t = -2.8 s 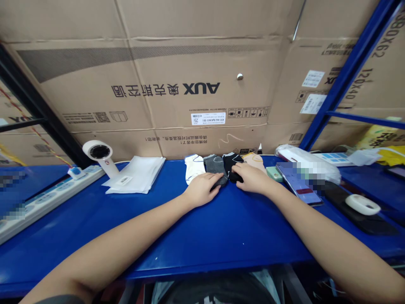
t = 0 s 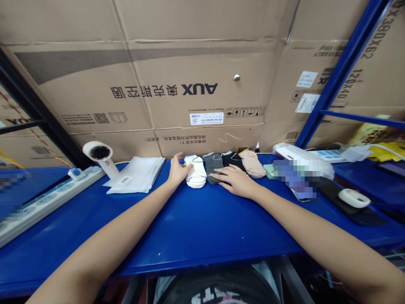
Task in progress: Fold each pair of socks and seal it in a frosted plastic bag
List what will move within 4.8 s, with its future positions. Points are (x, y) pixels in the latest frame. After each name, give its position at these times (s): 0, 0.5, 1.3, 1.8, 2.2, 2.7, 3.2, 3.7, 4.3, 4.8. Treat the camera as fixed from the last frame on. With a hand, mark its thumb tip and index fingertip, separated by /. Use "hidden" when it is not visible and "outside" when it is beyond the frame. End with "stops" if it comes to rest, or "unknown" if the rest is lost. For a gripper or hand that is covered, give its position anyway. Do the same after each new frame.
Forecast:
white socks with blue trim: (196, 171) (200, 175) (211, 176) (223, 195) (228, 202) (227, 203) stops
left hand: (192, 165)/(184, 155) (191, 168)/(197, 156) (197, 166)/(194, 171) (211, 185)/(204, 187) (218, 185)/(211, 191) (203, 197)/(210, 196) (211, 208)/(213, 197) (212, 198)/(213, 194) (210, 207)/(213, 195) (212, 199)/(213, 193)
right hand: (220, 183)/(210, 176) (209, 182)/(203, 173) (221, 175)/(220, 173) (233, 196)/(244, 196) (215, 206)/(225, 201) (212, 196)/(215, 200) (211, 195)/(218, 201) (213, 203)/(223, 201) stops

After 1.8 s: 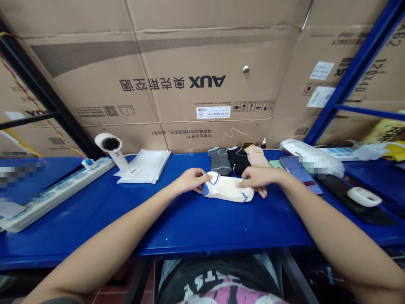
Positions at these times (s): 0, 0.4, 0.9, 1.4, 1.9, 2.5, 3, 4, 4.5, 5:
white socks with blue trim: (228, 188) (233, 195) (231, 196) (231, 196) (230, 196) (230, 196) (230, 196) (227, 193) (228, 187) (237, 193)
left hand: (216, 178)/(209, 180) (223, 178)/(216, 184) (208, 189)/(215, 188) (215, 200)/(218, 190) (217, 190)/(217, 187) (214, 199)/(217, 187) (216, 191)/(217, 186) (214, 196)/(218, 186) (215, 166)/(214, 181) (224, 183)/(223, 173)
right hand: (237, 189)/(248, 190) (219, 198)/(229, 193) (217, 189)/(219, 193) (216, 187)/(222, 194) (218, 195)/(227, 194) (218, 194)/(224, 195) (216, 196)/(224, 193) (220, 201)/(221, 193) (222, 192)/(224, 191) (223, 181)/(225, 172)

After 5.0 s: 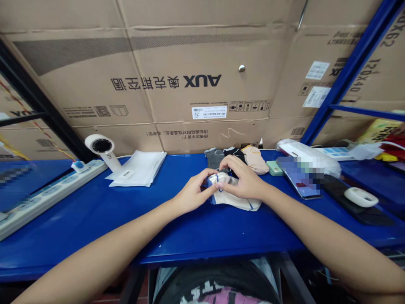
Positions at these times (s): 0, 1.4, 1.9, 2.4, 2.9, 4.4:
white socks with blue trim: (234, 195) (226, 199) (220, 194) (218, 178) (223, 173) (225, 174)
left hand: (221, 185)/(220, 175) (211, 172)/(207, 165) (214, 174)/(208, 174) (218, 183)/(214, 181) (218, 191)/(218, 178) (154, 166)/(150, 168)
right hand: (219, 184)/(221, 174) (213, 181)/(210, 179) (216, 171)/(214, 172) (223, 161)/(221, 161) (232, 155)/(228, 154) (231, 156)/(229, 155)

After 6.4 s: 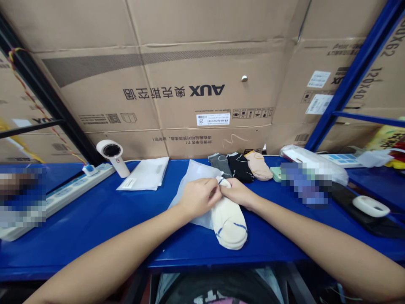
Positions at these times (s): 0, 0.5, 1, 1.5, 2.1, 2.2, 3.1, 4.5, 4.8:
white socks with blue trim: (228, 215) (225, 219) (218, 210) (227, 192) (231, 200) (230, 199) (226, 180) (221, 174) (222, 172)
frosted plastic bag with barcode label: (195, 191) (201, 185) (211, 172) (222, 168) (222, 174) (221, 174) (212, 170) (216, 164) (220, 164)
left hand: (217, 189)/(213, 195) (224, 194)/(219, 198) (223, 192)/(220, 198) (197, 162)/(186, 149) (217, 177)/(220, 175) (216, 176)/(219, 174) (204, 171)/(210, 170) (217, 178)/(218, 177) (208, 171)/(216, 172)
right hand: (214, 190)/(218, 193) (214, 194)/(213, 189) (219, 177)/(210, 176) (228, 166)/(218, 165) (219, 176)/(216, 172) (219, 178)/(214, 172) (225, 172)/(224, 170) (221, 186)/(224, 166) (222, 181)/(225, 165)

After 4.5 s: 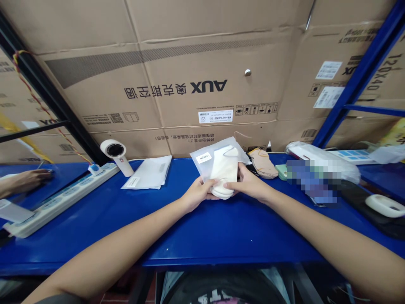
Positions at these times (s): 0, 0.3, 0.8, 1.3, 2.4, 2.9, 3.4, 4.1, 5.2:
white socks with blue trim: (224, 172) (225, 171) (230, 165) (226, 169) (223, 171) (226, 169) (227, 169) (229, 184) (229, 191)
frosted plastic bag with barcode label: (219, 162) (222, 162) (225, 161) (223, 165) (221, 173) (226, 175) (225, 170) (235, 182) (232, 189)
left hand: (220, 177)/(221, 175) (211, 169)/(219, 170) (221, 178)/(228, 179) (218, 174)/(221, 168) (218, 177)/(224, 171) (227, 183)/(229, 177) (218, 173)/(215, 165) (233, 192)/(229, 179) (222, 176)/(224, 173)
right hand: (224, 185)/(227, 164) (225, 180)/(228, 163) (232, 170)/(236, 158) (224, 179)/(224, 167) (225, 173)/(218, 170) (221, 185)/(216, 168) (225, 174)/(227, 156) (228, 169)/(225, 163) unknown

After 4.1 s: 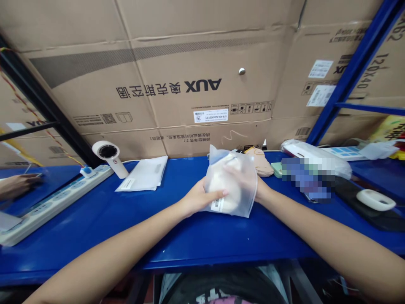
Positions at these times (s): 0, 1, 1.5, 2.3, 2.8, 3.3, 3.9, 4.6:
white socks with blue trim: (225, 183) (225, 191) (225, 192) (222, 188) (226, 195) (220, 190) (214, 193) (217, 193)
frosted plastic bag with barcode label: (231, 182) (228, 188) (231, 190) (222, 188) (230, 195) (222, 189) (214, 192) (218, 192)
left hand: (229, 191)/(225, 179) (218, 176)/(220, 173) (220, 177)/(221, 174) (212, 169)/(214, 180) (223, 183)/(222, 181) (214, 172)/(217, 174) (206, 166)/(216, 174) (212, 174)/(218, 176)

